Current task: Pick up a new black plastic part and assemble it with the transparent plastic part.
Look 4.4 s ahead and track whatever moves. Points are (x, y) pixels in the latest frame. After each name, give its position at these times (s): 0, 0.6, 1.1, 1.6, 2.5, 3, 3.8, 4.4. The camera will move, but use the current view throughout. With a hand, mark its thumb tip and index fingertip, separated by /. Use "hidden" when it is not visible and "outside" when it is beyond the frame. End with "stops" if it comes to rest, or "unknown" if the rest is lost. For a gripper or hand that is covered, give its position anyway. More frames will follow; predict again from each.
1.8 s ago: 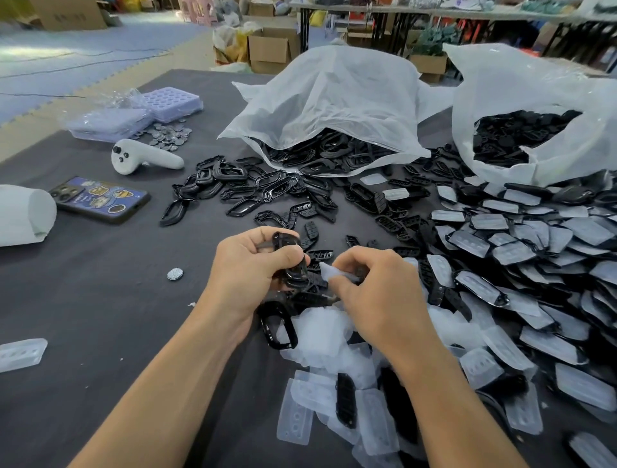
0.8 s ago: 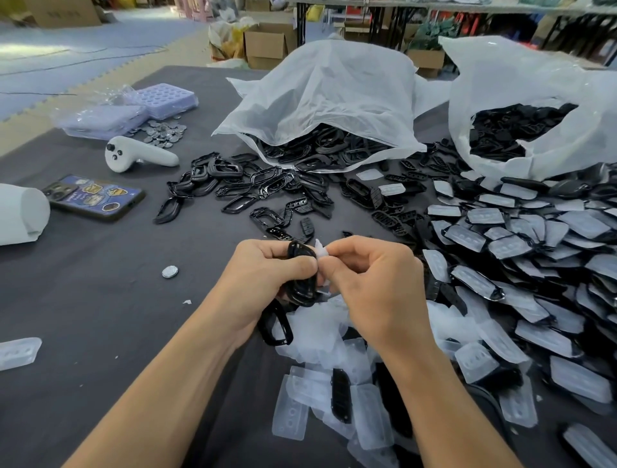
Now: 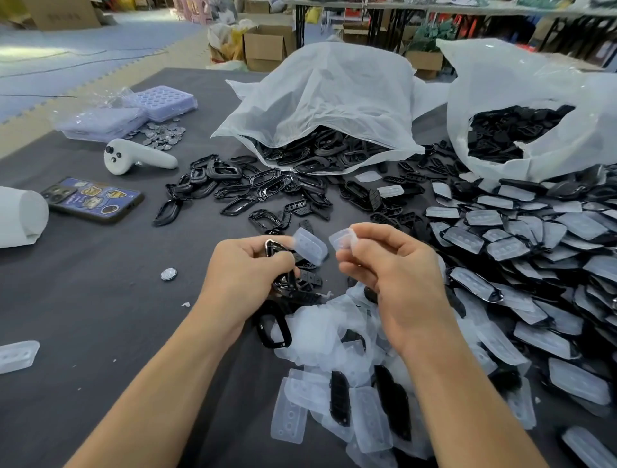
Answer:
black plastic key fob shell: (282, 268) (306, 277) (304, 279) (303, 278) (308, 281) (294, 264) (316, 276) (325, 278)
transparent plastic cover: (343, 239) (334, 247) (338, 259) (347, 250) (338, 257) (310, 284) (315, 278) (325, 277)
transparent plastic cover: (310, 246) (277, 229) stops
left hand: (287, 259)/(296, 242) (323, 265)/(330, 250) (318, 268)/(325, 259) (318, 267)/(326, 256) (318, 264)/(328, 255) (310, 249)/(306, 241) (320, 263)/(317, 250) (319, 269)/(327, 257)
right hand: (346, 243)/(348, 234) (343, 248)/(333, 246) (319, 265)/(318, 265) (326, 262)/(325, 260) (345, 242)/(334, 269) (307, 273)/(306, 279) (311, 266)/(316, 271) (323, 258)/(335, 267)

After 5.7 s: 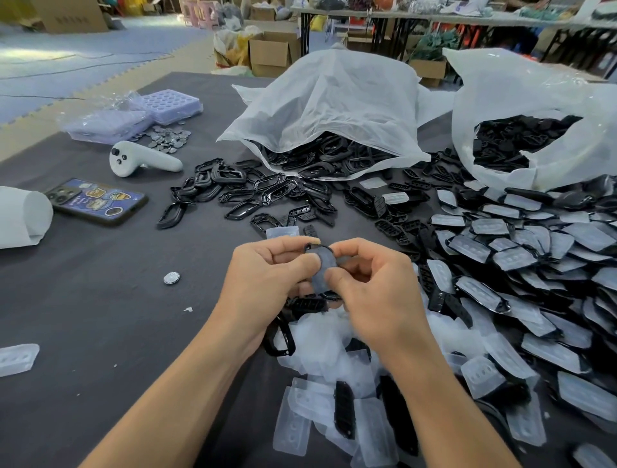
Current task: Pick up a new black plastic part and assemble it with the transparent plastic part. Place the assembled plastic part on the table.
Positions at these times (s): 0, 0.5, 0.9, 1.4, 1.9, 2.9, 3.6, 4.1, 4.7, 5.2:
black plastic key fob shell: (321, 269) (324, 266) (324, 261) (322, 263) (341, 271) (494, 247) stops
transparent plastic cover: (321, 269) (324, 262) (324, 257) (322, 259) (340, 268) (494, 245) stops
black plastic oval frame: hidden hidden hidden hidden hidden hidden (252, 211) (251, 215) (240, 207) (338, 247)
black plastic button insert: hidden hidden hidden hidden hidden hidden (345, 261) (351, 252) (356, 248) (346, 254)
left hand: (313, 261)/(318, 247) (317, 265)/(324, 267) (322, 277)/(335, 270) (311, 267)/(317, 278) (323, 265)/(333, 271) (256, 220)/(260, 206) (257, 211)/(253, 210) (245, 220)/(251, 210) (242, 213)/(244, 203) (330, 247)/(330, 232)
right hand: (326, 272)/(322, 258) (324, 271)/(322, 253) (331, 272)/(320, 258) (330, 265)/(324, 247) (339, 284)/(338, 258) (321, 246)/(301, 237) (355, 261)/(351, 249) (363, 261)/(355, 241) (348, 258)/(359, 257) (342, 258)/(342, 252)

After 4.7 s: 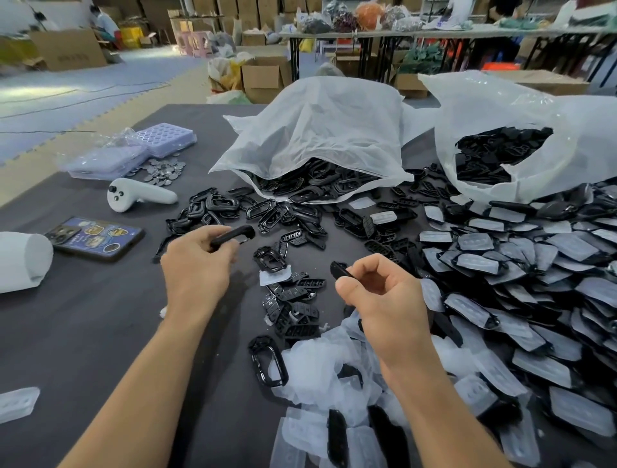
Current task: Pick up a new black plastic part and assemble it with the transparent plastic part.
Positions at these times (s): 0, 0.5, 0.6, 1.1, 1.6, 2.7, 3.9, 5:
black plastic oval frame: (232, 236) (324, 274) (324, 275) (318, 270) (330, 274) (336, 279) (323, 288) (333, 278)
black plastic button insert: (342, 273) (332, 281) (328, 279) (323, 277) (332, 277) (332, 301) (325, 290) (333, 278)
left hand: (234, 242)/(236, 233) (317, 275)/(316, 260) (317, 278)/(313, 264) (313, 273)/(308, 266) (323, 280)/(321, 271) (323, 288)/(327, 272) (324, 302)/(323, 266) (321, 308)/(333, 256)
right hand: (335, 283)/(345, 282) (330, 284)/(328, 280) (329, 285)/(325, 280) (320, 287)/(319, 286) (326, 288)/(322, 292) (338, 310)/(326, 302) (335, 289)/(324, 300) (345, 282)/(339, 289)

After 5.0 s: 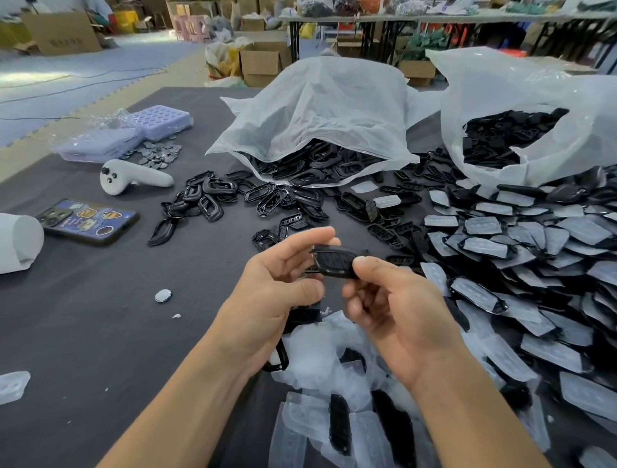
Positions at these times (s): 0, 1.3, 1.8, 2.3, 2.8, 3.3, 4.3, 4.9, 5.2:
black plastic oval frame: (335, 262) (279, 249) (317, 279) (316, 281) (323, 278) (330, 290) (336, 288) (331, 279) (343, 289)
black plastic button insert: (335, 262) (280, 250) (317, 279) (317, 282) (325, 279) hidden hidden (330, 277) hidden
transparent plastic cover: hidden (310, 322) (341, 268) (339, 274) (356, 274) (337, 301) (338, 294) (344, 288) (344, 289)
left hand: (323, 292)/(336, 237) (276, 251)/(279, 251) (311, 278)/(325, 275) (312, 276)/(323, 275) (320, 277)/(336, 279) (335, 287)/(342, 289) (320, 286)/(341, 294) (319, 279)/(337, 286) (329, 286)/(345, 285)
right hand: (348, 265)/(342, 273) (322, 318)/(324, 327) (340, 280)/(346, 250) (347, 273)/(331, 262) (354, 269)/(356, 271) (331, 287)/(336, 289) (336, 276)/(338, 282) (346, 269)/(342, 276) (346, 268)/(344, 274)

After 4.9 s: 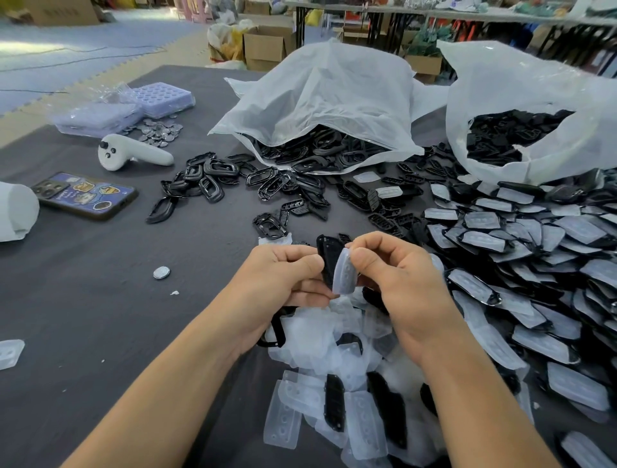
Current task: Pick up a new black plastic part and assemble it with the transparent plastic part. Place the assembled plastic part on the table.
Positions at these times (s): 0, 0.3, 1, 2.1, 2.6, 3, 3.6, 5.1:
black plastic oval frame: (333, 262) (344, 272) (341, 277) (323, 244) (329, 256) (333, 267) (335, 261) hidden
transparent plastic cover: (345, 271) (345, 272) (340, 274) (323, 240) (329, 255) (333, 265) (336, 262) hidden
left hand: (320, 262)/(338, 269) (330, 269)/(346, 269) (334, 274)/(342, 279) (326, 247)/(332, 241) (313, 256)/(321, 248) (315, 254)/(321, 255) (327, 254)/(342, 257) (265, 194)/(259, 181)
right hand: (348, 253)/(344, 258) (348, 252)/(346, 257) (346, 250)/(349, 232) (334, 255)/(329, 250) (344, 264)/(340, 256) (330, 268)/(331, 254) (351, 260)/(342, 246) (387, 223)/(375, 217)

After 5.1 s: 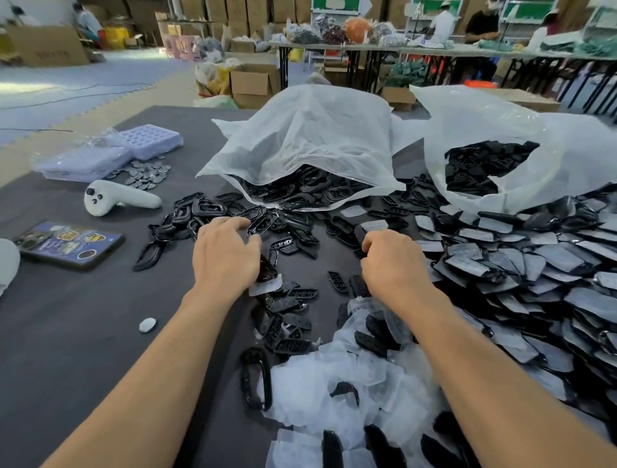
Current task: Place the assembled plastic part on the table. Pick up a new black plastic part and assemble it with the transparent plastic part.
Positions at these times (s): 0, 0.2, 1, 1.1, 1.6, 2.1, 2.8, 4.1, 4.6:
black plastic oval frame: hidden (268, 231) (326, 303) (327, 302) (310, 288) (318, 289) (324, 295) (312, 309) (305, 305)
black plastic button insert: hidden hidden (336, 300) (341, 299) (338, 296) (321, 287) (327, 293) (315, 305) (307, 302)
left hand: (255, 234)/(248, 221) (264, 229)/(266, 223) (315, 312)/(321, 314) (314, 313)/(318, 316) (305, 300)/(304, 302) (310, 301)/(308, 301) (318, 307)/(310, 297) (306, 304)/(303, 276) (298, 303)/(289, 277)
right hand: (376, 257)/(364, 251) (384, 258)/(365, 253) (338, 311)/(320, 286) (337, 312)/(318, 289) (341, 301)/(352, 291) (325, 308)/(327, 310) (320, 301)/(311, 308) (322, 297)/(322, 305) (316, 293)/(314, 310)

